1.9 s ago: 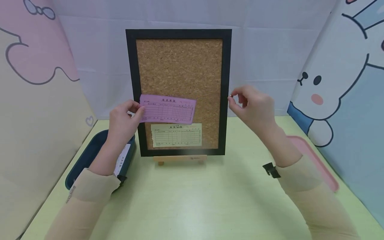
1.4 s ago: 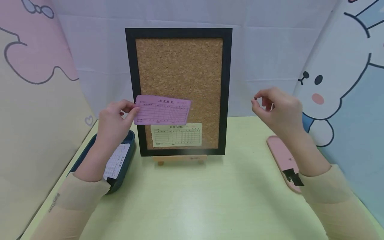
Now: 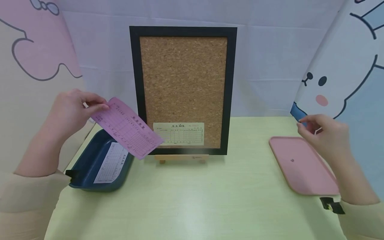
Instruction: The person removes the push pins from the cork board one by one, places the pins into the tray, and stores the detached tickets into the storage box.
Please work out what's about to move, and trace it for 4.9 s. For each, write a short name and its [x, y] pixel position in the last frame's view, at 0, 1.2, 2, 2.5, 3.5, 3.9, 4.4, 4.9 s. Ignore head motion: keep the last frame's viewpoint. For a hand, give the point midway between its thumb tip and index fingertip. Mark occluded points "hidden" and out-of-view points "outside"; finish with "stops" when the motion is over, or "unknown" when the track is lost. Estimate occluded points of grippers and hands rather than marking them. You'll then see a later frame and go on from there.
pink paper ticket: [127, 128] [107, 143] [106, 154] [109, 159] [113, 163] stops
small metal push pin: [298, 124] [303, 139] [299, 151] [301, 154] [296, 161] stops
left hand: [105, 107] [96, 120] [100, 132] [106, 138] [114, 143] [115, 142] [118, 138] [120, 127]
right hand: [301, 123] [304, 140] [299, 150] [300, 155] [295, 161] [296, 162] [296, 161] [297, 151]

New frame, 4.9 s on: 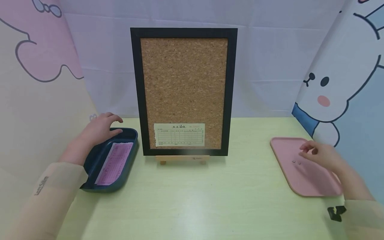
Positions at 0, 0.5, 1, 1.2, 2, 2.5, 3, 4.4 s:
left hand: [121, 127] [123, 117] [126, 115] [130, 117] [145, 122] [150, 123] [155, 126] [158, 130]
right hand: [298, 152] [292, 142] [285, 133] [279, 130] [253, 129] [229, 131] [208, 131] [185, 126]

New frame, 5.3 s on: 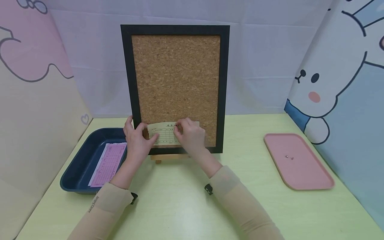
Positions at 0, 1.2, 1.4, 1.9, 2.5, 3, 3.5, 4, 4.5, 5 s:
pale yellow paper ticket: [172, 133] [173, 133] [173, 133] [173, 133] [173, 133] [173, 134] [172, 134] [170, 134] [164, 132] [158, 131]
small metal push pin: [176, 124] [176, 123] [175, 123] [175, 124] [176, 124] [176, 124] [176, 125] [182, 125] [194, 123] [209, 119]
right hand: [176, 125] [176, 125] [176, 126] [176, 126] [176, 126] [176, 126] [176, 126] [182, 125] [196, 123] [212, 119]

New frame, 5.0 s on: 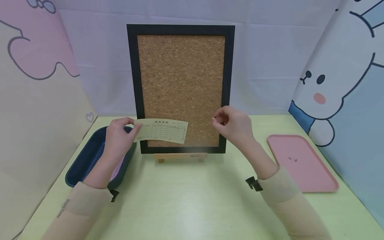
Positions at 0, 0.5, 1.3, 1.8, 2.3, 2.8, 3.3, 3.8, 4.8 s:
pale yellow paper ticket: [161, 130] [158, 129] [150, 130] [135, 127] [123, 127] [111, 134] [105, 142] [103, 153] [112, 161]
small metal push pin: [212, 119] [231, 116] [262, 118] [283, 121] [294, 127] [298, 131] [296, 140] [291, 149] [289, 158]
left hand: [137, 125] [134, 124] [125, 117] [109, 110] [101, 109] [94, 113] [96, 121] [104, 130] [113, 143]
right hand: [215, 119] [234, 115] [266, 118] [286, 122] [296, 128] [299, 132] [296, 140] [292, 149] [289, 159]

